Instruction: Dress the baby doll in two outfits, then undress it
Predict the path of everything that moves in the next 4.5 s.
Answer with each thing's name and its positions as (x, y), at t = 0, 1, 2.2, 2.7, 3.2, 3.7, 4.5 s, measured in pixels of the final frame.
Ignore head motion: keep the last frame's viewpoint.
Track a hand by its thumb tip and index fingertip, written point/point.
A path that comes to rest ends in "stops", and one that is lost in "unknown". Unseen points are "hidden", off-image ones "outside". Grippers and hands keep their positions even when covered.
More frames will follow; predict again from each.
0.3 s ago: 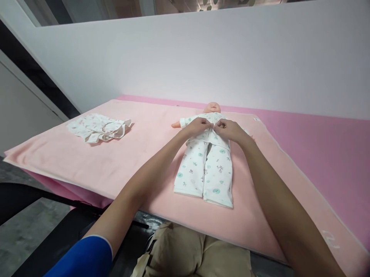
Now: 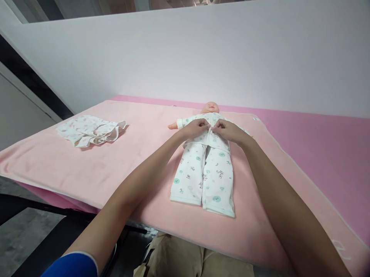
left hand: (210, 126)/(208, 129) (213, 119)/(209, 123) (212, 118)/(211, 120) (214, 118)/(212, 120) (214, 113)/(210, 116) stops
right hand: (211, 129)/(218, 131) (216, 117)/(222, 126) (213, 119)/(217, 121) (215, 118)/(217, 120) (214, 111)/(219, 116) (214, 115)/(218, 115) (215, 115)/(218, 117)

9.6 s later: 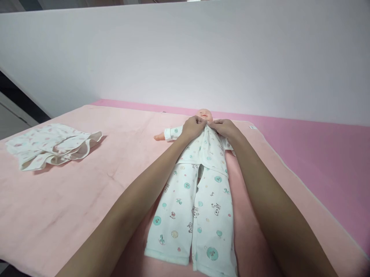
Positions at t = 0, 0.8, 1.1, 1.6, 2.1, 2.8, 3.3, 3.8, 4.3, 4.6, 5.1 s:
white patterned baby pants: (197, 205) (197, 205) (197, 205) (197, 205) (197, 205) (197, 205) (197, 205) (197, 205) (197, 205) (196, 197) (192, 222)
left hand: (205, 121)/(203, 124) (205, 121)/(203, 124) (206, 120)/(204, 124) (202, 123)/(206, 123) (198, 174)/(204, 143) (150, 142)/(151, 139) (161, 152)/(163, 143) (183, 133)/(183, 124) (190, 132)/(190, 125) (197, 140)/(187, 139) (195, 160)/(182, 152)
right hand: (208, 124)/(209, 126) (208, 124)/(208, 125) (208, 123)/(210, 127) (205, 126)/(208, 124) (205, 164)/(206, 142) (250, 159)/(259, 145) (257, 165)/(259, 155) (224, 140)/(224, 128) (216, 135)/(214, 129) (208, 138)/(214, 141) (213, 167)/(223, 168)

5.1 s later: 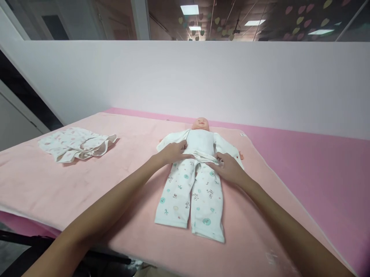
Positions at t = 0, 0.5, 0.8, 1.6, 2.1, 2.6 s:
white patterned baby pants: (192, 192) (193, 198) (193, 199) (193, 201) (193, 208) (194, 221)
left hand: (194, 157)/(184, 151) (189, 178)/(183, 165) (185, 191)/(184, 168) (175, 203)/(184, 169) (182, 216)/(179, 191) (175, 219)/(174, 207)
right hand: (208, 161)/(215, 163) (203, 180)/(212, 172) (205, 191)/(211, 174) (214, 213)/(210, 179) (212, 221)/(212, 201) (222, 220)/(221, 229)

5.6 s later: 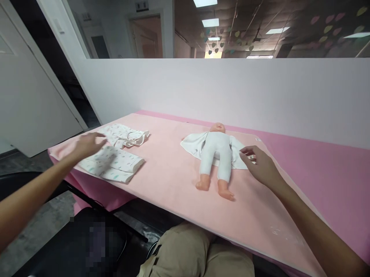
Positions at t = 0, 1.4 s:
left hand: (112, 136)/(104, 141) (199, 142)/(200, 135)

